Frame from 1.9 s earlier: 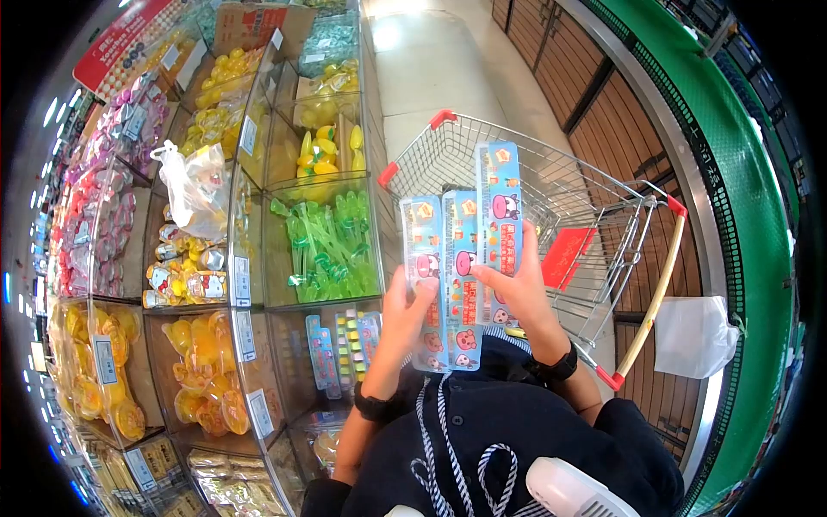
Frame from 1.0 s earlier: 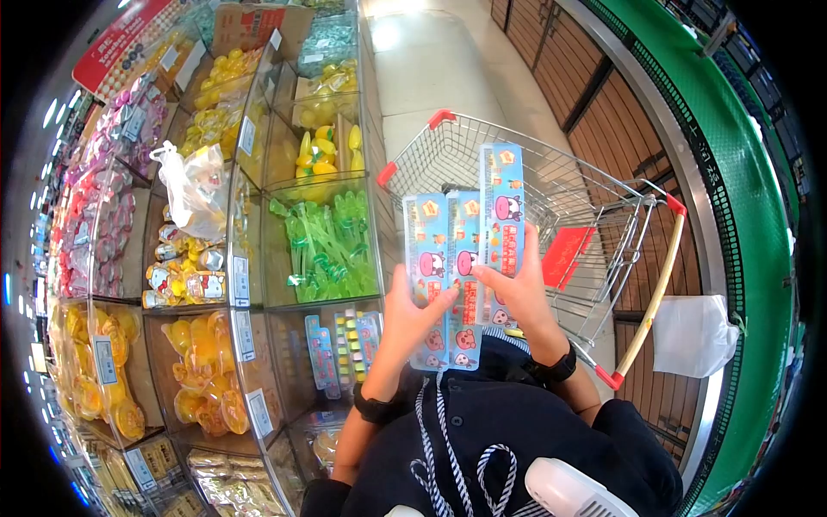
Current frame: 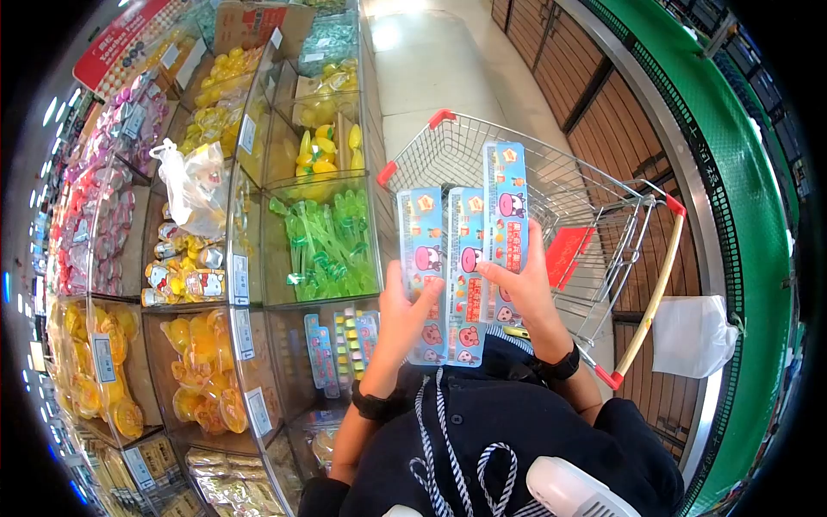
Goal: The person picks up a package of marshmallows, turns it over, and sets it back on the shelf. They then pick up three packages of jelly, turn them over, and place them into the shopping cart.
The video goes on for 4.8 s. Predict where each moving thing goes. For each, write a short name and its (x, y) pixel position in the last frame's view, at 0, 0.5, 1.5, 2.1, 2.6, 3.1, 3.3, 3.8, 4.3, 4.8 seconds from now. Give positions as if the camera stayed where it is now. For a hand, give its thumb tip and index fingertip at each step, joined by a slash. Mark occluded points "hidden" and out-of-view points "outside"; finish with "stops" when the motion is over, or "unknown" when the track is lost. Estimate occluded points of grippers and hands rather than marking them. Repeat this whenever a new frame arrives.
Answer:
left hand: (439, 279)/(422, 268) (441, 281)/(422, 268) (453, 295)/(429, 266) (448, 285)/(432, 270) (445, 284)/(426, 263) (450, 291)/(428, 266) (453, 293)/(430, 267) (445, 288)/(428, 271) (435, 282)/(426, 274) (432, 282)/(423, 274)

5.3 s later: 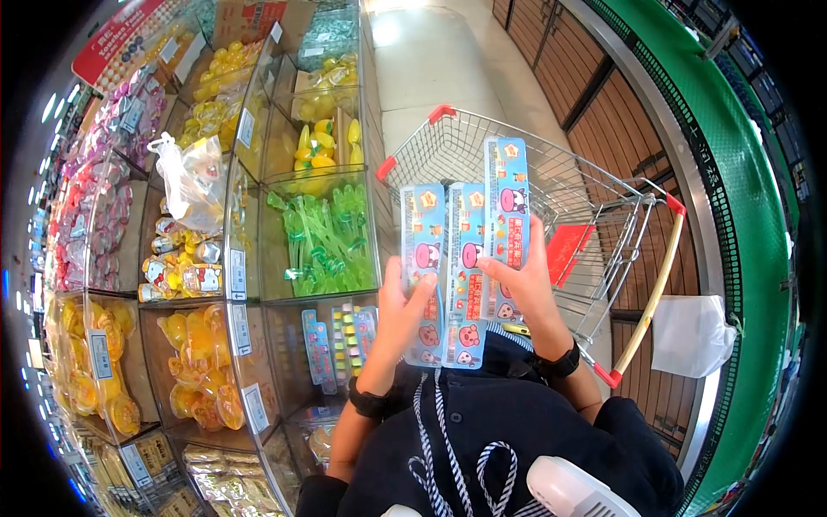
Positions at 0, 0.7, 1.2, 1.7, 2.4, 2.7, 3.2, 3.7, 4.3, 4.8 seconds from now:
left hand: (431, 274)/(422, 267) (446, 283)/(425, 264) (446, 284)/(424, 263) (441, 281)/(424, 266) (437, 277)/(426, 269) (438, 278)/(426, 269) (436, 277)/(426, 268) (434, 279)/(422, 267) (428, 284)/(412, 261) (427, 281)/(413, 263)

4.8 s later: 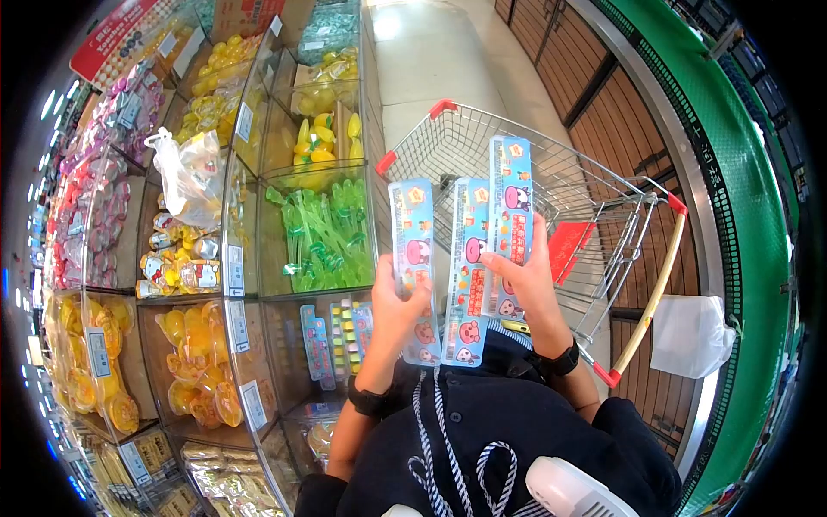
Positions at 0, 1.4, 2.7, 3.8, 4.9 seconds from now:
blue cartoon jelly pack: (415, 270) (440, 271) (408, 253) (383, 220) (318, 260)
blue cartoon jelly pack: (468, 271) (456, 273) (396, 271) (398, 216) (335, 259)
blue cartoon jelly pack: (510, 225) (498, 222) (514, 222) (417, 208) (354, 248)
left hand: (428, 279)/(413, 261) (440, 276)/(446, 262) (409, 271)/(420, 257) (372, 203)/(393, 192) (333, 263)/(337, 236)
right hand: (485, 254)/(511, 214) (474, 261)/(502, 211) (495, 242)/(519, 210) (425, 242)/(439, 226) (339, 275)/(345, 247)

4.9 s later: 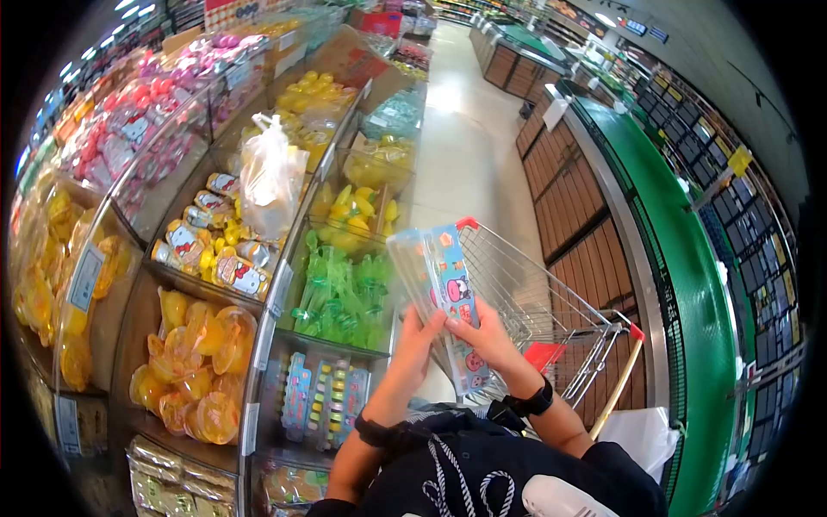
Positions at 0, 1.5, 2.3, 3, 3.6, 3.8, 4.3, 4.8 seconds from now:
blue cartoon jelly pack: (420, 308) (469, 312) (464, 310) (472, 305) (467, 307) (467, 307) (475, 314) (474, 320)
blue cartoon jelly pack: (437, 310) (491, 329) (488, 330) (494, 329) (488, 330) (487, 330) (497, 333) (516, 330)
blue cartoon jelly pack: (457, 306) (524, 327) (522, 326) (520, 324) (521, 325) (518, 326) (520, 329) (540, 326)
left hand: (440, 313)/(433, 296) (476, 314)/(474, 305) (487, 312)/(467, 301) (506, 318)/(473, 295) (499, 316)/(469, 296) (498, 315)/(468, 297) (470, 311)/(466, 304) (465, 314)/(470, 309)
right hand: (448, 321)/(447, 304) (521, 321)/(505, 310) (522, 320)/(504, 315) (523, 318)/(505, 312) (522, 324)/(505, 308) (519, 325)/(504, 308) (517, 327)/(508, 314) (535, 323)/(525, 303)

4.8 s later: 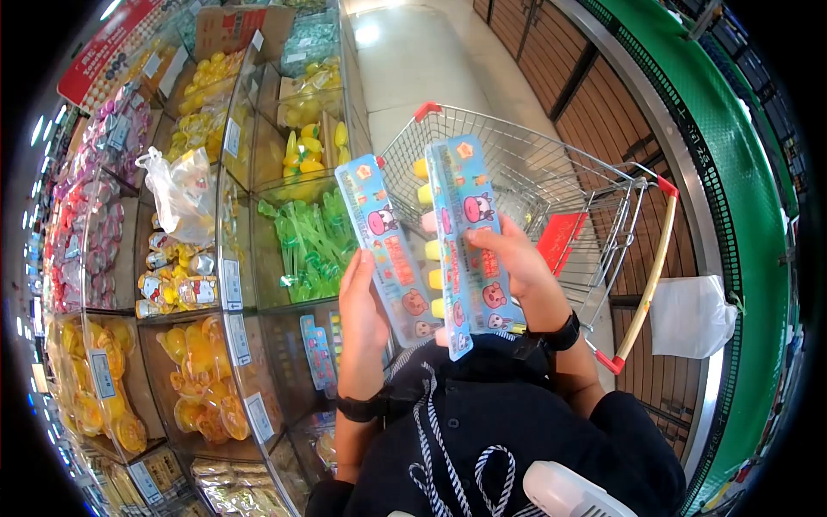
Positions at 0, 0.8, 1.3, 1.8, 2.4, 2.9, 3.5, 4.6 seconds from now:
blue cartoon jelly pack: (390, 252) (410, 258) (401, 258) (403, 255) (431, 192) (419, 205) (410, 214) (410, 216)
blue cartoon jelly pack: (446, 251) (448, 249) (435, 250) (426, 240) (444, 173) (428, 193) (417, 201) (424, 204)
blue cartoon jelly pack: (483, 235) (486, 234) (475, 237) (465, 237) (463, 178) (435, 192) (424, 204) (430, 196)
left hand: (368, 253)/(385, 238) (395, 260)/(407, 243) (408, 271)/(403, 243) (417, 261)/(406, 242) (439, 190)/(432, 188) (422, 203)/(422, 207) (426, 211)/(425, 216) (384, 220)/(378, 207)
right hand: (469, 236)/(455, 207) (475, 226)/(465, 211) (459, 232)/(448, 217) (445, 232)/(440, 222) (451, 168)/(449, 168) (429, 186)/(427, 185) (417, 199)/(422, 197) (417, 222)/(412, 213)

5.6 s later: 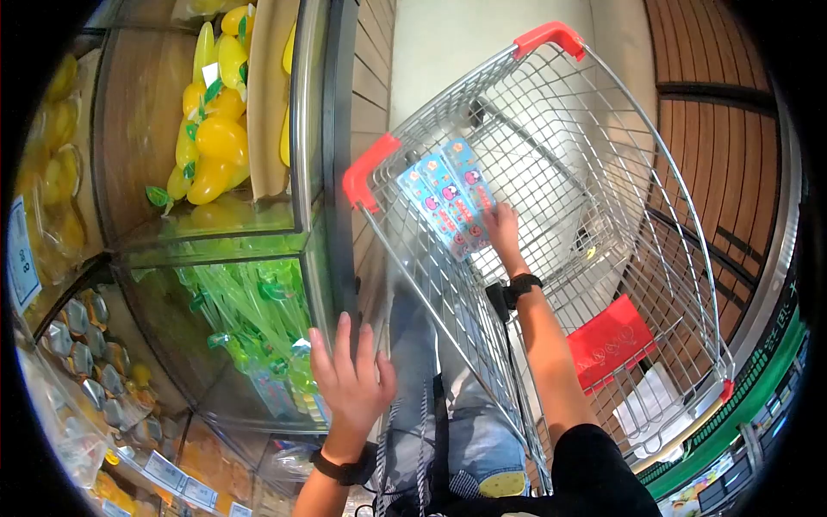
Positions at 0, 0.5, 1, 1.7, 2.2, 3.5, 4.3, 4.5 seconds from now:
blue pack of colourful jelly cups: (304, 406) (304, 406) (304, 406) (304, 406) (293, 410) outside outside outside
blue pack of colourful jelly cups: (326, 415) (326, 415) (326, 415) (326, 415) (313, 410) outside outside outside
left hand: (376, 354)/(364, 330) (374, 359)/(364, 333) (368, 385)/(356, 365) (352, 432)/(303, 416) (335, 437)/(294, 419) outside outside outside
right hand: (485, 213)/(491, 207) (488, 208)/(491, 209) (485, 234)/(490, 219) (320, 446)/(299, 436) (316, 403)/(294, 395) outside outside outside

